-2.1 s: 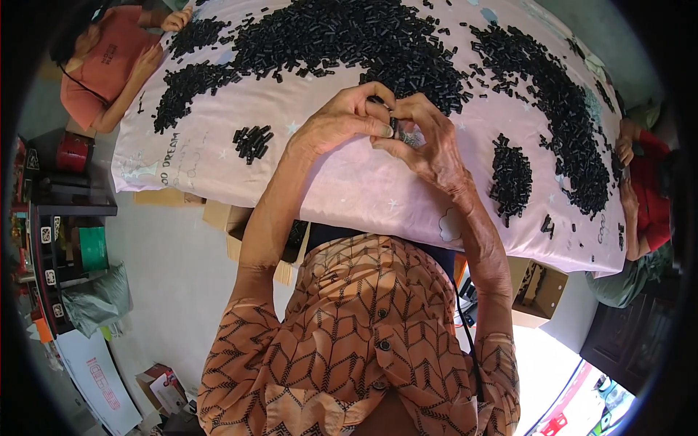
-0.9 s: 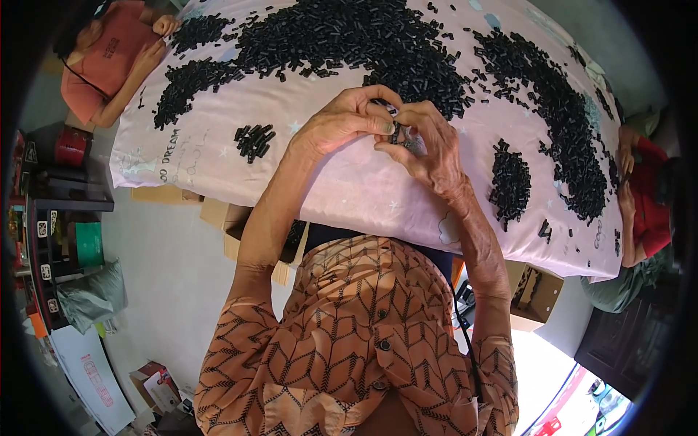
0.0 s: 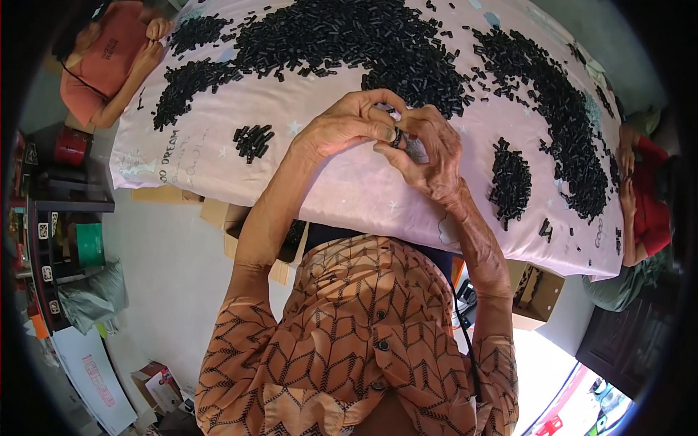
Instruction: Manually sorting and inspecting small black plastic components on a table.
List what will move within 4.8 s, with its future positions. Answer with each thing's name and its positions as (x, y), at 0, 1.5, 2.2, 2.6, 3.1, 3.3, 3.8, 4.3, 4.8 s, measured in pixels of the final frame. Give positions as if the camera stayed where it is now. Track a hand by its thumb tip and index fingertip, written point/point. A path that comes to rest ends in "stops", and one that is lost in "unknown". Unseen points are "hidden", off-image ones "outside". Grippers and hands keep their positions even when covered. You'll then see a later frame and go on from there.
small black plastic component: (397, 138) (232, 122) hidden hidden hidden hidden hidden hidden hidden
left hand: (391, 134)/(403, 114) (233, 126)/(233, 120) (377, 109)/(384, 109) (388, 110)/(391, 112) (397, 98)/(406, 96) (386, 91)/(393, 88) (378, 86)/(382, 86) (388, 94)/(395, 91) (387, 95)/(394, 92)
right hand: (380, 148)/(402, 128) (412, 121)/(412, 123) (422, 122)/(418, 123) (428, 115)/(423, 116) (433, 136)/(429, 130) (432, 128)/(427, 124) (459, 108)/(445, 104) (445, 116)/(434, 111) (452, 112)/(442, 106)

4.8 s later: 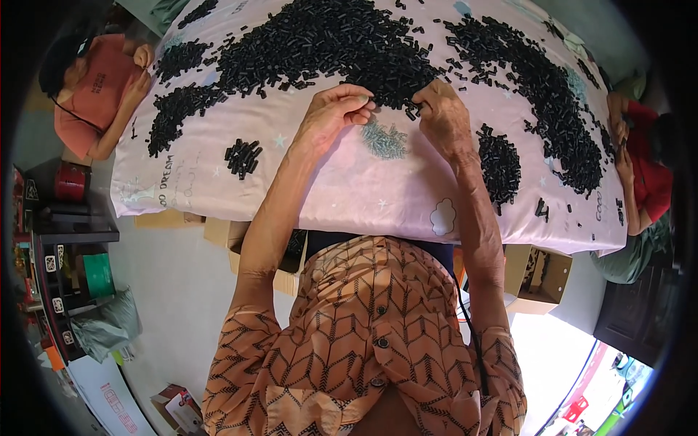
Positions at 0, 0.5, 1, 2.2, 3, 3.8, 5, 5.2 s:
small black plastic component: hidden hidden hidden (367, 102) (381, 96) (370, 91) (373, 93) (374, 96)
left hand: (364, 99)/(371, 95) (362, 96)/(370, 94) (368, 110)/(370, 108) (376, 108)/(370, 100) (380, 103)/(382, 87) (372, 99)/(374, 87) stops
right hand: (430, 106)/(420, 101) (427, 104)/(419, 100) (418, 111)/(410, 108) (416, 101)/(409, 95) (402, 100)/(399, 93) (407, 109)/(402, 106) (403, 123)/(399, 123) (406, 115)/(404, 114)

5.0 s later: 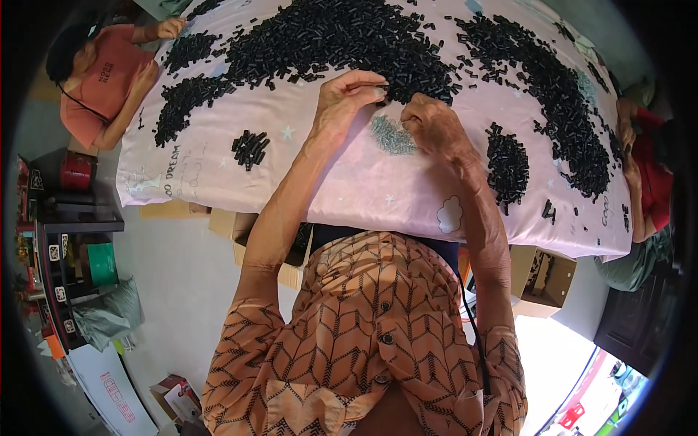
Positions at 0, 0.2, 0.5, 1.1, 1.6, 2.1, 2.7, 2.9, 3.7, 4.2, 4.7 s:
small black plastic component: (383, 87) (384, 90) (383, 96) (392, 103) (391, 103) (388, 103) (390, 110) (390, 102) (397, 103) (382, 83) (379, 87)
left hand: (378, 94)/(382, 80) (380, 96)/(384, 80) (380, 100)/(384, 85) (386, 108)/(390, 93) (388, 109)/(391, 95) (386, 112)/(390, 97) (392, 119)/(394, 105) (389, 112)/(390, 98) (390, 113)/(395, 102) (378, 91)/(383, 79) (376, 91)/(383, 80)
right hand: (412, 119)/(408, 118) (416, 111)/(413, 110) (413, 112)/(408, 107) (407, 112)/(409, 108) (408, 113)/(406, 108) (397, 117)/(398, 113) (412, 107)/(409, 102) (407, 110)/(405, 103) (407, 107)/(406, 105) (436, 87)/(433, 88) (417, 108)/(416, 105)

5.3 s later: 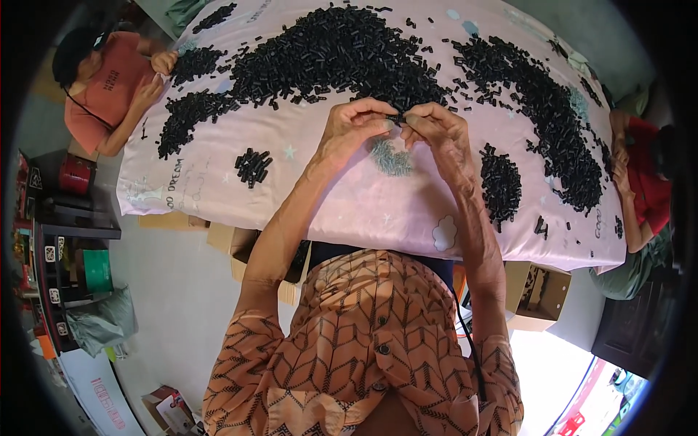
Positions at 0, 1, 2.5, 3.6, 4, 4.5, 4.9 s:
small black plastic component: (394, 118) (394, 118) (394, 122) (395, 134) (395, 137) (397, 134) (309, 112)
left hand: (387, 127)/(392, 113) (389, 125)/(395, 112) (385, 128)/(395, 117) (388, 131)/(392, 114) (384, 121)/(395, 116) (387, 126)/(393, 114) (297, 129)/(299, 115)
right hand: (410, 118)/(406, 118) (402, 128)/(405, 118) (400, 137)/(401, 128) (383, 150)/(395, 122) (383, 151)/(397, 126) (387, 144)/(397, 121) (414, 125)/(409, 120)

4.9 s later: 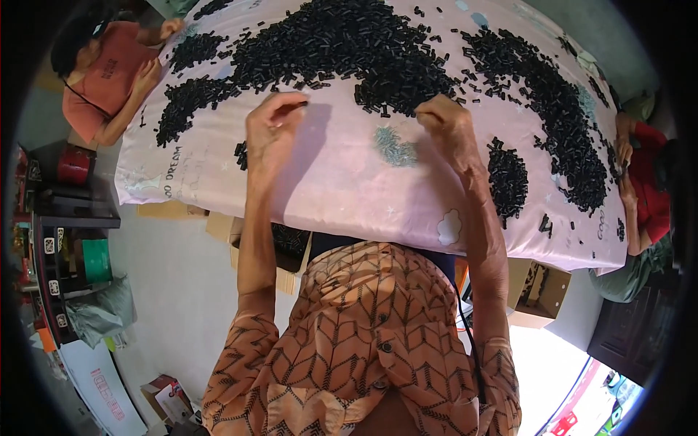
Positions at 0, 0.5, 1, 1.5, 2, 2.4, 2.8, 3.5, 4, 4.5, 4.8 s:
small black plastic component: (302, 104) (238, 145) hidden hidden hidden hidden hidden hidden hidden hidden hidden
small black plastic component: hidden hidden hidden hidden hidden hidden hidden (369, 98) (390, 103) (378, 92) (374, 90)
left hand: (291, 121)/(292, 107) (234, 149)/(232, 142) (318, 120)/(323, 113) (366, 103)/(371, 101) (337, 91)/(343, 86) (360, 106)/(363, 103) (358, 103)/(361, 100) (364, 102)/(370, 96) (383, 114)/(394, 100) (374, 99)/(380, 89) (368, 97)/(376, 86)
right hand: (411, 115)/(406, 110) (404, 128)/(405, 128) (408, 120)/(409, 122) (430, 105)/(424, 99) (419, 102)/(412, 96) (416, 96)/(410, 91) (406, 91)/(404, 85) (409, 105)/(403, 96) (397, 111)/(394, 87) (418, 111)/(414, 108) (413, 118)/(402, 114)

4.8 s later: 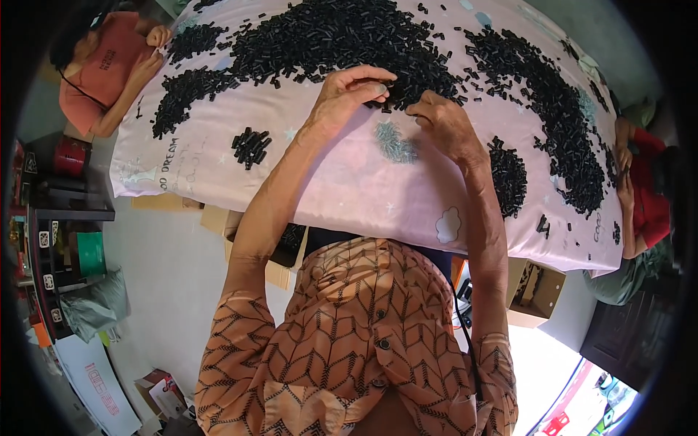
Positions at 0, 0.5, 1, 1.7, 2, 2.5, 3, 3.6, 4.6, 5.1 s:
small black plastic component: (388, 84) (391, 88) (394, 94) (402, 103) (387, 83) (389, 87) (395, 87) (398, 92) stops
small black plastic piece: hidden hidden hidden hidden hidden (405, 110) (415, 92) (412, 96) stops
left hand: (381, 91)/(391, 80) (384, 87)/(390, 82) (388, 92)/(395, 89) (394, 100)/(404, 98) (377, 82)/(387, 79) (383, 90)/(390, 79) (388, 93)/(395, 82) (391, 97)/(398, 88) stops
right hand: (424, 116)/(414, 111) (421, 116)/(419, 117) (415, 99)/(415, 94) (411, 101)/(412, 104) (414, 108)/(413, 107) (420, 117)/(407, 107) (416, 99)/(417, 90) (415, 100)/(412, 92) (412, 104)/(412, 95) (411, 106)/(412, 97)

